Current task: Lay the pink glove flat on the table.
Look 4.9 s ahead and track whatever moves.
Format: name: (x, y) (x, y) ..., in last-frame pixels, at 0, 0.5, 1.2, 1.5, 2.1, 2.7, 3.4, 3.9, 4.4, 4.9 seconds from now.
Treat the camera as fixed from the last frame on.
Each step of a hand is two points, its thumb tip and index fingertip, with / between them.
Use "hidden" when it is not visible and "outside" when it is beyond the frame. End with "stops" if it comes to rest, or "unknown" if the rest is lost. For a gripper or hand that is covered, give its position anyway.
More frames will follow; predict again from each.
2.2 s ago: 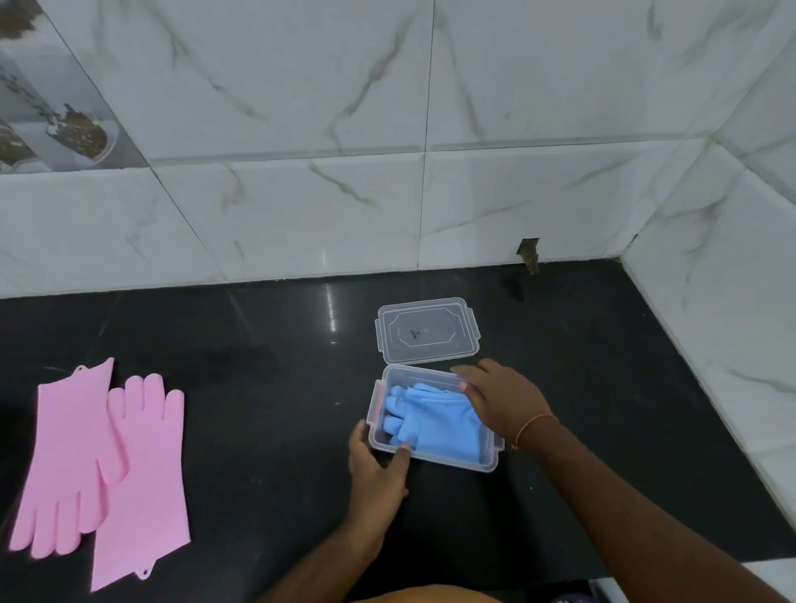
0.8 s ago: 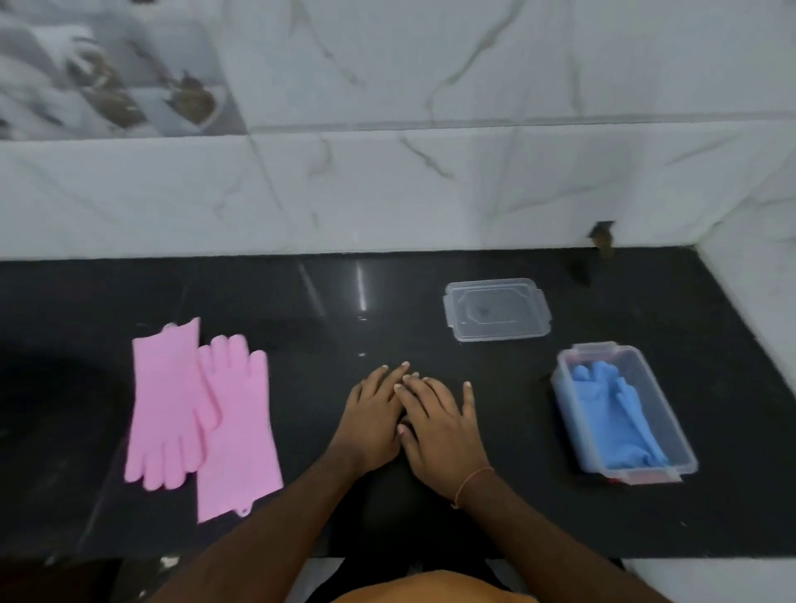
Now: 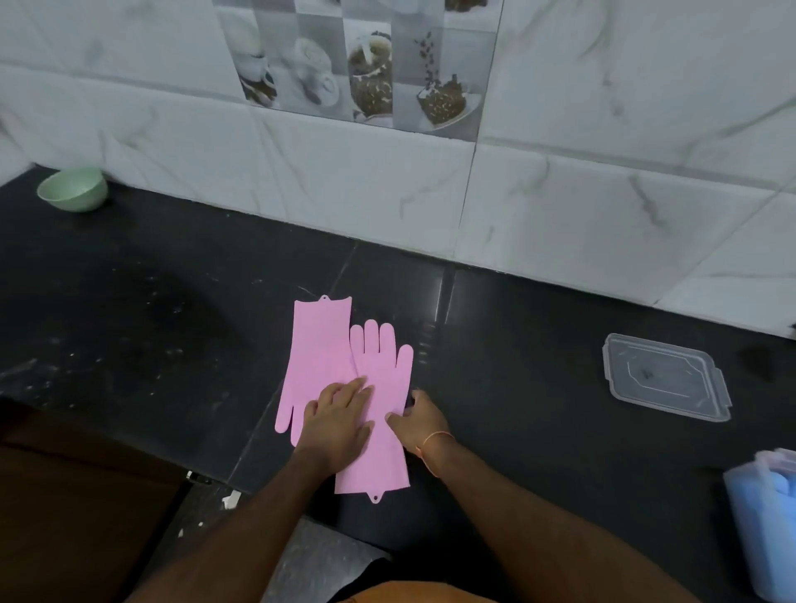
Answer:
pink rubber glove: (377, 408) (440, 418) (605, 465) (588, 462) (599, 488) (604, 486) (600, 472) stops
pink rubber glove: (316, 363) (316, 363) (316, 363) (316, 363) (316, 363) (316, 363) (316, 363) (321, 368) (347, 421) (488, 433)
left hand: (373, 420)/(368, 385) (444, 412)/(443, 389) (584, 406)/(595, 417) (555, 413)/(582, 420) (586, 505)/(589, 438) (592, 507)/(593, 433) (488, 438)/(496, 396) (342, 420)/(329, 384) (352, 411)/(370, 413) (452, 358)/(458, 361)
right hand: (389, 415)/(402, 402) (466, 414)/(463, 404) (606, 472)/(593, 452) (596, 465)/(601, 462) (612, 488)/(621, 486) (619, 493)/(635, 489) (493, 461)/(496, 420) (365, 432)/(351, 396) (360, 438)/(360, 388) (493, 395)/(508, 379)

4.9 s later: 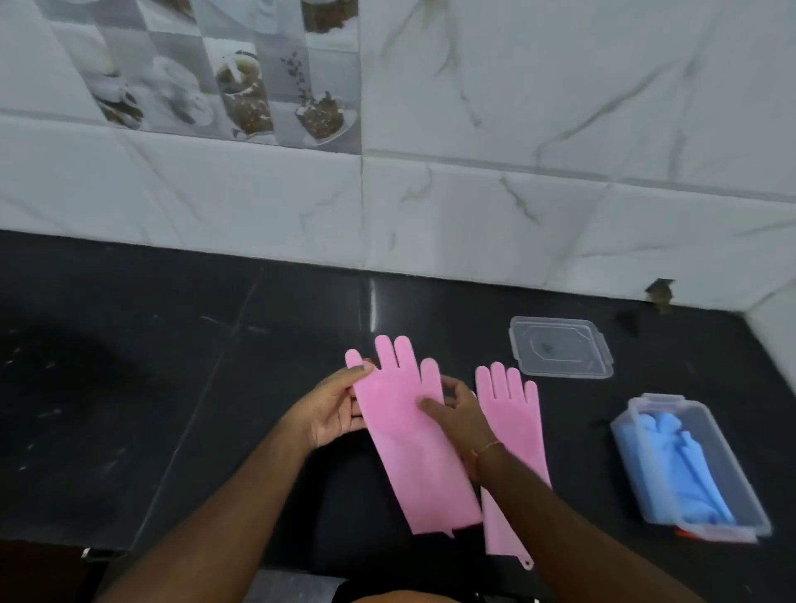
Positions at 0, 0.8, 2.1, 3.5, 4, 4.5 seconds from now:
pink rubber glove: (516, 441) (516, 441) (517, 473) (492, 433) (429, 443) (426, 444)
pink rubber glove: (410, 435) (457, 450) (513, 433) stops
left hand: (375, 368)/(385, 369) (451, 434)/(445, 395) (548, 426)/(535, 407) (484, 369)/(480, 387) (384, 389)/(386, 403) (385, 384)/(378, 388)
right hand: (419, 397)/(433, 379) (450, 475)/(466, 447) (546, 516)/(555, 494) (486, 518)/(482, 511) (424, 512)/(404, 491) (410, 527)/(397, 501)

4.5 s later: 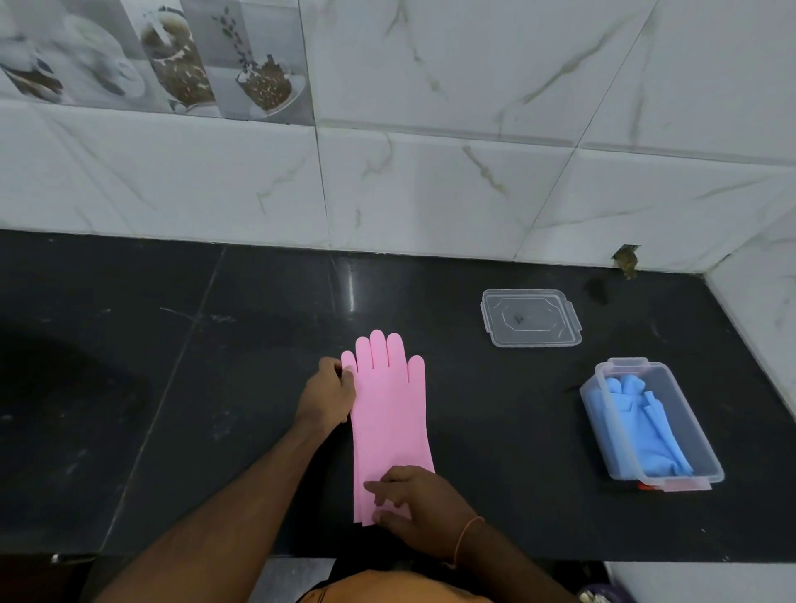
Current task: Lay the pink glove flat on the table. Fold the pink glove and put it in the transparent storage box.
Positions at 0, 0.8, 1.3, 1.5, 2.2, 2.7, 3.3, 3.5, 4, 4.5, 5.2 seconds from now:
pink rubber glove: (389, 423) (384, 433) (386, 434) (388, 433) (393, 426) (393, 417) (393, 417) (395, 417) (392, 399) (389, 398) (393, 392)
pink rubber glove: (357, 504) hidden hidden hidden (391, 494) (391, 480) (389, 484) (383, 484) (396, 423) (393, 422) (397, 413)
left hand: (345, 367)/(339, 372) (353, 462)/(346, 473) (390, 393)/(385, 382) (406, 369)/(388, 353) (356, 441)/(358, 445) (361, 431)/(356, 441) (351, 418)/(347, 440) (356, 419)/(351, 437) (348, 431)/(362, 421) (370, 428)/(356, 429) (383, 403)/(382, 386)
right hand: (376, 505)/(363, 482) (416, 472)/(426, 480) (435, 452)/(416, 438) (421, 449)/(415, 442) (424, 436)/(425, 440) (427, 431)/(430, 441) (419, 511)/(404, 474) (412, 523)/(402, 498) (430, 410)/(435, 421) (418, 400)/(422, 402) (418, 392)/(418, 397)

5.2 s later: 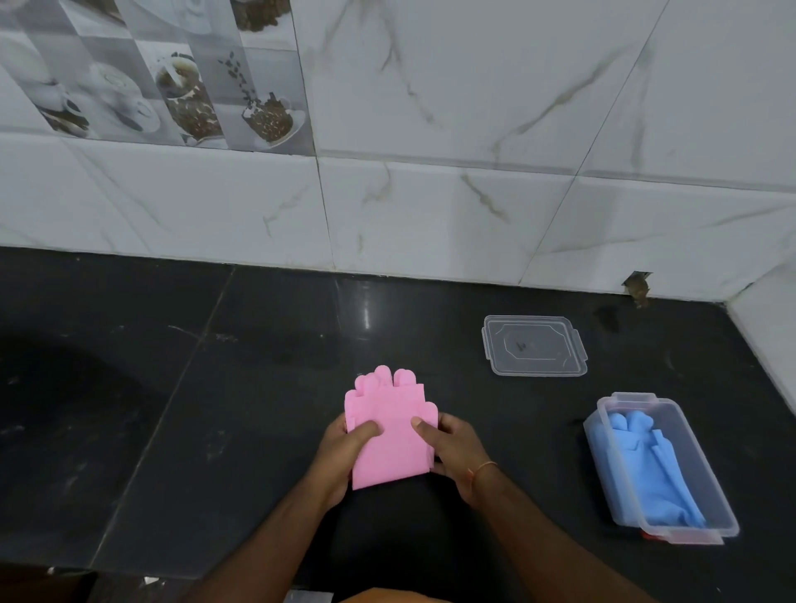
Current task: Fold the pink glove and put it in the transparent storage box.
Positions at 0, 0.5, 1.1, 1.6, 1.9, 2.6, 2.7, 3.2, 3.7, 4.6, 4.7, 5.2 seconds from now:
transparent storage box: (659, 468) (659, 468) (659, 468) (659, 468) (659, 468) (654, 470) (649, 467) (503, 434) (439, 425) (439, 431) stops
pink rubber glove: (389, 416) (495, 406) (675, 453) (685, 462) (674, 480) (643, 469) (638, 466) (506, 437) (442, 427) (438, 421) stops
pink rubber glove: (392, 439) (498, 431) (677, 477) (685, 484) (667, 494) (639, 478) (635, 476) (507, 444) (445, 434) (450, 424) stops
left hand: (378, 428)/(378, 410) (477, 414)/(473, 395) (651, 448)/(620, 442) (661, 447)/(644, 415) (658, 446)/(696, 446) (628, 444)/(657, 446) (618, 443)/(645, 441) (487, 437)/(489, 414) (433, 428)/(427, 408) (467, 364)/(460, 356) (479, 358)/(470, 350) (483, 332)/(484, 335)
right hand: (414, 419)/(415, 423) (519, 405)/(525, 397) (700, 449)/(702, 446) (703, 457)/(744, 433) (689, 474)/(702, 445) (649, 482)/(657, 444) (648, 482)/(649, 441) (519, 445)/(496, 407) (460, 429)/(431, 399) (578, 372)/(582, 360) (590, 366)/(599, 354) (579, 349)/(575, 346)

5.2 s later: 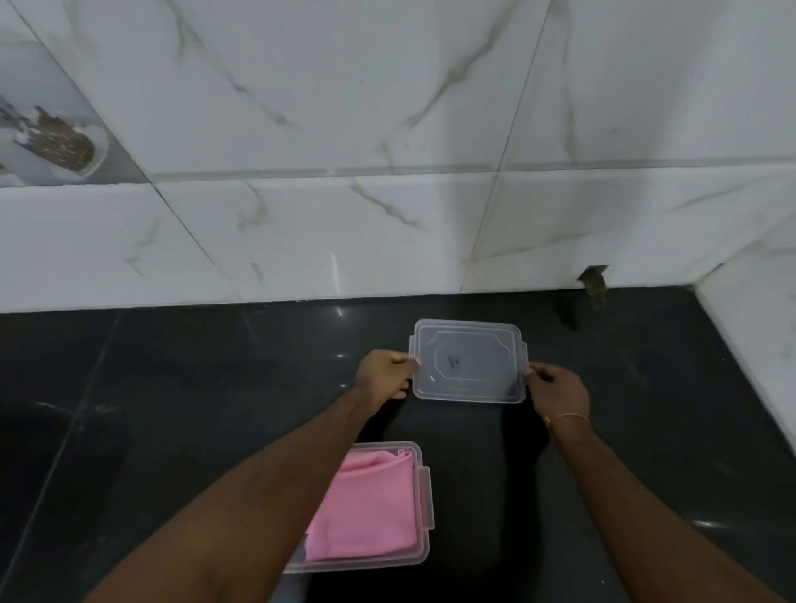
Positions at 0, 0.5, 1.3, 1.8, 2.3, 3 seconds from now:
transparent storage box: (361, 507) (361, 507) (361, 507) (360, 498) (361, 481) (358, 482)
transparent box lid: (468, 361) (401, 371) (358, 498) (360, 488) (361, 474) (358, 474)
left hand: (416, 365)/(418, 367) (305, 379)/(328, 364) (286, 522)/(280, 526) (290, 510)/(284, 518) (291, 494)/(287, 489) (282, 496)/(267, 456)
right hand: (529, 374)/(525, 368) (472, 381)/(460, 375) (420, 496)/(430, 483) (420, 483)/(426, 479) (416, 467)/(426, 471) (409, 475)/(431, 437)

